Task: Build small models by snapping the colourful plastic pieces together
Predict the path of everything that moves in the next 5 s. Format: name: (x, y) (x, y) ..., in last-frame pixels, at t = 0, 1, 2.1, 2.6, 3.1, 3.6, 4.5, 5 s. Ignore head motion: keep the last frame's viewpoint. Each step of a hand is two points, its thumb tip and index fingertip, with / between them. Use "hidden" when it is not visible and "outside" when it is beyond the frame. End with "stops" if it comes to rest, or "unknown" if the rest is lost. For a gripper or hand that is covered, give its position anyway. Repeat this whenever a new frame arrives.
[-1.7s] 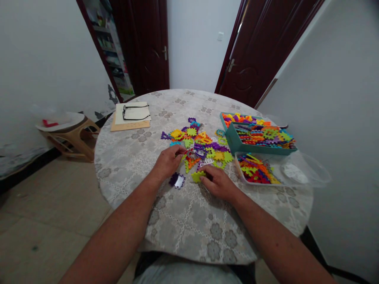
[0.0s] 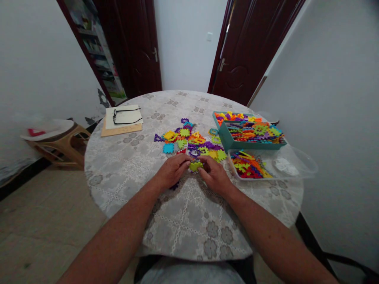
lime green square snap piece: (195, 166) (199, 163) (251, 126) (245, 129) stops
bunch of lime green snap pieces: (204, 151) (204, 151) (204, 151) (204, 151) (204, 151) (197, 153) (197, 157) (194, 159)
left hand: (189, 163)/(193, 164) (190, 156)/(189, 158) (184, 156)/(189, 153) (185, 156)/(189, 153) (184, 156)/(188, 153) (184, 157)/(188, 154) (189, 164)/(188, 165) (190, 166)/(190, 164)
right hand: (201, 169)/(197, 160) (204, 166)/(200, 162) (254, 127)/(256, 122) (257, 129)/(253, 126) (211, 159)/(212, 152) (200, 165)/(202, 161) (204, 169)/(202, 169) (199, 159)/(198, 157)

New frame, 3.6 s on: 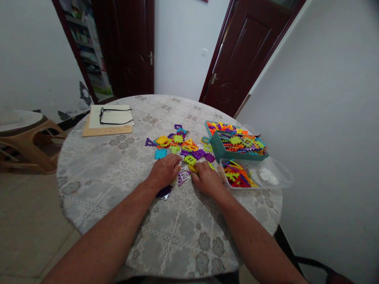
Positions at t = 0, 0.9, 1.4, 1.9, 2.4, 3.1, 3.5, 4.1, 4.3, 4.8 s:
bunch of lime green snap pieces: (191, 161) (191, 164) (187, 167) (192, 171) (197, 168) (194, 164) (192, 167) (193, 164) (208, 160) (250, 145)
left hand: (177, 164)/(182, 161) (182, 172)/(181, 173) (183, 173)/(183, 172) (180, 173)/(189, 158) (182, 167)/(188, 164) (191, 173)/(192, 163) (189, 171)/(189, 168) (192, 170)/(191, 166) (192, 170)/(191, 167) (188, 161)/(184, 161)
right hand: (193, 173)/(195, 169) (197, 178)/(195, 177) (192, 167)/(191, 165) (195, 170)/(195, 167) (199, 170)/(198, 170) (196, 169)/(192, 162) (189, 172)/(187, 165) (193, 172)/(188, 164) (210, 163)/(206, 159) (255, 144)/(255, 140)

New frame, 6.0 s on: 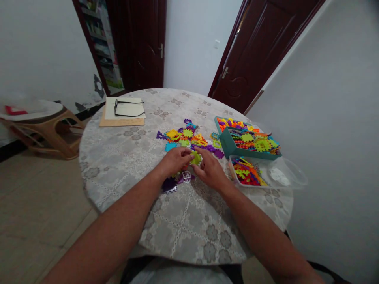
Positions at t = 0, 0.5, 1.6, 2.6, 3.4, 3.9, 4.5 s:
lime green square snap piece: (196, 159) (169, 137) (169, 139) (175, 144) (169, 139) stops
lime green square snap piece: (188, 133) (188, 133) (186, 143) (195, 147) (185, 154) (188, 151) (185, 156)
left hand: (195, 158)/(195, 157) (166, 138)/(165, 135) (166, 141)/(165, 138) (175, 144)/(174, 143) (169, 139)/(166, 133) (171, 139)/(167, 134) (169, 142)/(164, 130)
right hand: (195, 165)/(194, 149) (193, 158)/(187, 153) (192, 151)/(191, 148) (198, 144)/(195, 140) (183, 159)/(182, 153) (193, 153)/(190, 147) (179, 158)/(180, 146)

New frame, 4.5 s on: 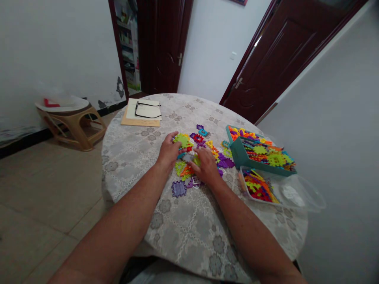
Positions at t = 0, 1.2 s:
lime green square snap piece: (183, 141) (197, 147)
lime green square snap piece: (197, 160) (203, 149)
left hand: (183, 145)/(180, 133) (198, 153)/(197, 141)
right hand: (191, 162)/(193, 150) (198, 155)/(201, 144)

